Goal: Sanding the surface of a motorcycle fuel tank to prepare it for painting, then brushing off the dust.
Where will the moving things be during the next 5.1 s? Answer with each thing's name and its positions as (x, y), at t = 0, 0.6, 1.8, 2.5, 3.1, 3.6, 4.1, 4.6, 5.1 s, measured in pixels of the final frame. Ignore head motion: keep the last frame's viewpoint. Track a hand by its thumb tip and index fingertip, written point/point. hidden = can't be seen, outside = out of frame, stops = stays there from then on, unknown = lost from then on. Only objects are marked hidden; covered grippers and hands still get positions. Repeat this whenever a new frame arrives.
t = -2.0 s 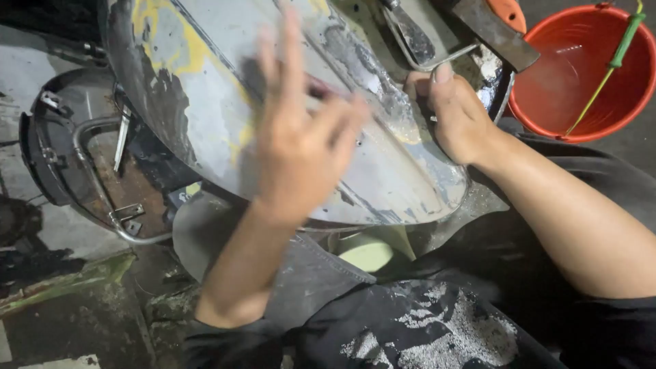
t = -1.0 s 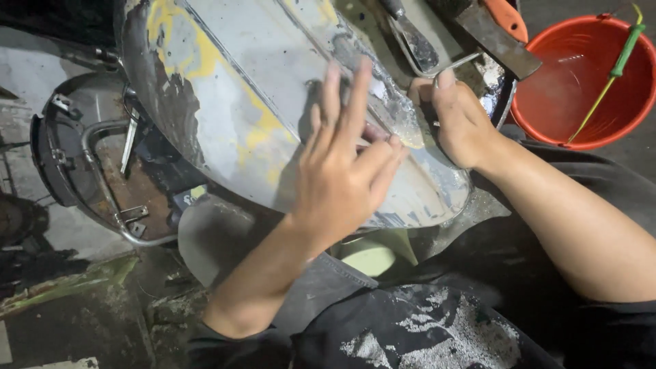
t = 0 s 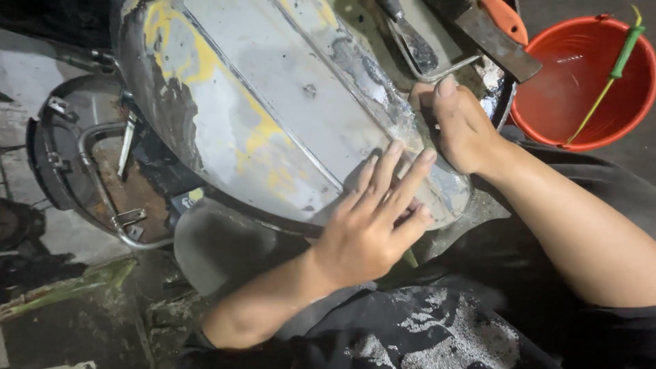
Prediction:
folded dark red sandpaper: (408, 205) (339, 147) (359, 179) (367, 183) (343, 172) (368, 193) (396, 208) (406, 216) (362, 195)
left hand: (432, 209)/(415, 210) (375, 150)/(354, 170) (389, 177)/(369, 196) (404, 192)/(384, 200) (375, 178)/(352, 201) (384, 186)/(375, 204) (432, 217)/(417, 219) (431, 213)/(414, 215) (394, 199)/(377, 210)
right hand: (449, 81)/(429, 129) (449, 84)/(434, 128) (446, 86)/(429, 127) (446, 85)/(436, 128) (438, 94)/(430, 130) (431, 96)/(431, 129) (407, 103)/(438, 133) (394, 114)/(439, 132) (393, 116)/(439, 133)

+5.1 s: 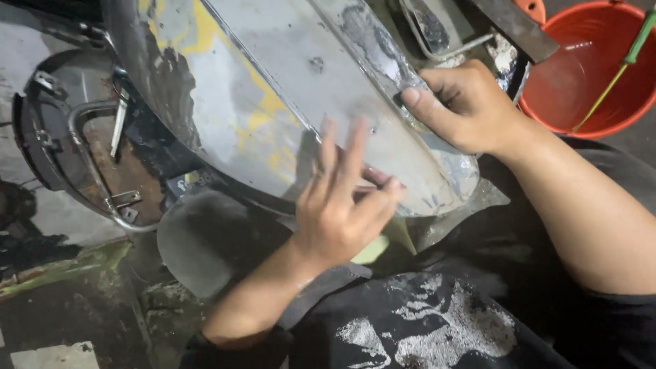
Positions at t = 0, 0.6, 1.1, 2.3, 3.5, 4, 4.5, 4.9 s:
folded dark red sandpaper: (369, 176) (374, 195) (359, 183) (369, 158) (427, 196) (384, 159) (423, 203) (403, 182)
left hand: (401, 181)/(384, 193) (398, 198)/(388, 206) (393, 186)/(377, 194) (408, 165)/(391, 175) (459, 200)/(446, 210) (417, 171)/(412, 176) (453, 204)/(436, 211) (427, 170)/(403, 188)
right hand: (404, 93)/(452, 113) (406, 92)/(452, 114) (406, 93)/(450, 115) (454, 64)/(448, 114) stops

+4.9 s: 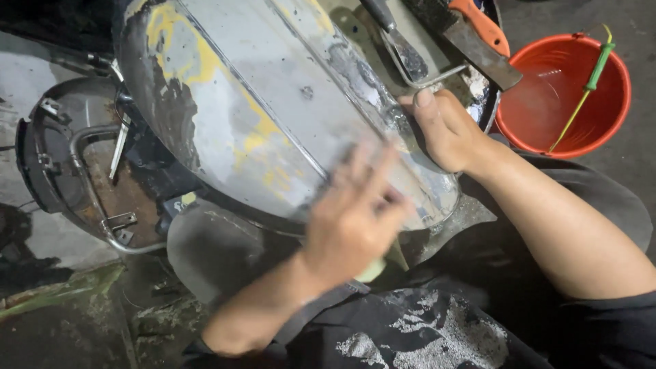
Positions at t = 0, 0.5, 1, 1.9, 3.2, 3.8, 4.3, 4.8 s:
folded dark red sandpaper: (386, 197) (401, 212) (383, 187) (404, 210) (399, 208) (415, 217) (386, 184) (417, 208)
left hand: (407, 185)/(386, 202) (424, 196)/(412, 206) (405, 170)/(387, 182) (431, 201)/(415, 205) (423, 201)/(408, 210) (435, 213)/(426, 214) (415, 176)/(398, 181) (442, 206)/(429, 208)
right hand: (426, 94)/(431, 132) (423, 95)/(432, 135) (421, 96)/(443, 138) (425, 96)/(429, 135) (424, 97)/(428, 133) (422, 98)/(428, 134) (420, 94)/(437, 137) (422, 96)/(434, 137)

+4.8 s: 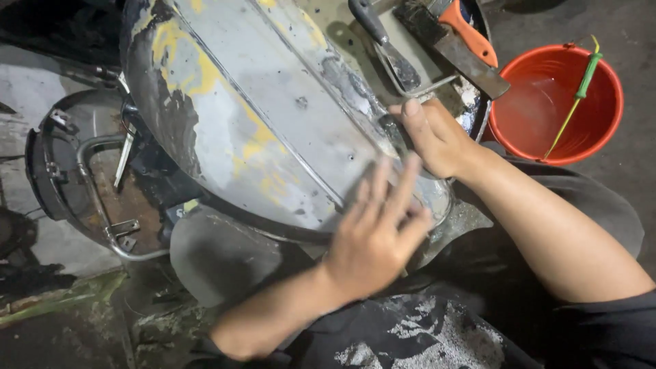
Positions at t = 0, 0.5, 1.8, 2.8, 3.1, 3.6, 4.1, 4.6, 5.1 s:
folded dark red sandpaper: (408, 212) (391, 196) (411, 217) (419, 225) (416, 216) (381, 187) (414, 210) (399, 203) (379, 164)
left hand: (432, 210)/(419, 211) (414, 186)/(400, 192) (435, 213)/(422, 213) (437, 222)/(427, 226) (441, 218)/(430, 215) (412, 191)/(400, 195) (441, 211)/(431, 210) (423, 190)/(419, 195) (417, 170)/(405, 177)
right hand: (409, 104)/(424, 143) (413, 103)/(420, 140) (411, 102)/(423, 140) (407, 104)/(431, 139) (408, 103)/(430, 141) (408, 104)/(430, 143) (413, 107)/(420, 149) (410, 104)/(430, 144) (421, 106)/(409, 147)

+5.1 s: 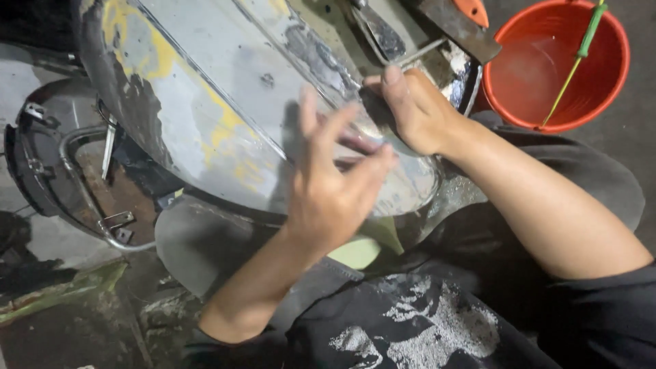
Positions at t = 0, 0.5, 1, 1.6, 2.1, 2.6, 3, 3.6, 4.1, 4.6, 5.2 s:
folded dark red sandpaper: (355, 142) (405, 179) (356, 143) (384, 148) (378, 145) (393, 169) (358, 122) (371, 126) (395, 151) (417, 176) (397, 182)
left hand: (396, 147)/(384, 155) (434, 174)/(415, 182) (373, 131)/(350, 89) (395, 123)/(387, 86) (390, 120)/(386, 79) (408, 157)/(392, 190) (391, 120)/(371, 143) (403, 116)/(382, 150) (405, 125)/(397, 145) (440, 166)/(419, 172) (417, 176)/(409, 177)
right hand: (394, 75)/(389, 122) (418, 48)/(387, 110) (390, 79)/(410, 115) (434, 204)/(410, 158) (440, 196)/(409, 161) (428, 220)/(381, 142) (439, 215)/(386, 159) (437, 214)/(387, 161) (433, 215)/(380, 159) (438, 208)/(379, 158) (433, 215)/(378, 154)

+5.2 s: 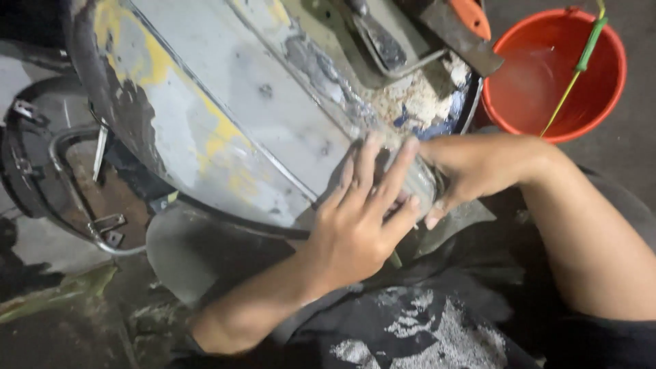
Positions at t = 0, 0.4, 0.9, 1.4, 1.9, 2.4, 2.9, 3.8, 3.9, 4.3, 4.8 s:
folded dark red sandpaper: (396, 202) (358, 171) (381, 209) (390, 218) (366, 218) (342, 215) (322, 209) (305, 202) (316, 203) (190, 94) (200, 99)
gray motorcycle fuel tank with yellow patches: (242, 101) (241, 104) (240, 104) (242, 103) (243, 103) (244, 102) (246, 104) (251, 104) stops
left hand: (417, 197)/(408, 197) (381, 162)/(355, 195) (405, 199)/(390, 207) (414, 221)/(404, 215) (394, 222)/(387, 212) (362, 208)/(330, 174) (355, 212)/(341, 209) (321, 191)/(290, 150) (342, 208)/(332, 183) (230, 105)/(214, 126) (241, 109)/(218, 130)
right hand: (431, 234)/(376, 168) (436, 233)/(383, 178) (432, 235)/(394, 192) (433, 231)/(385, 181) (430, 231)/(378, 182) (431, 229)/(383, 183) (433, 230)/(386, 184) (431, 232)/(385, 130) (431, 228)/(392, 131) (432, 225)/(403, 133) (428, 223)/(403, 158)

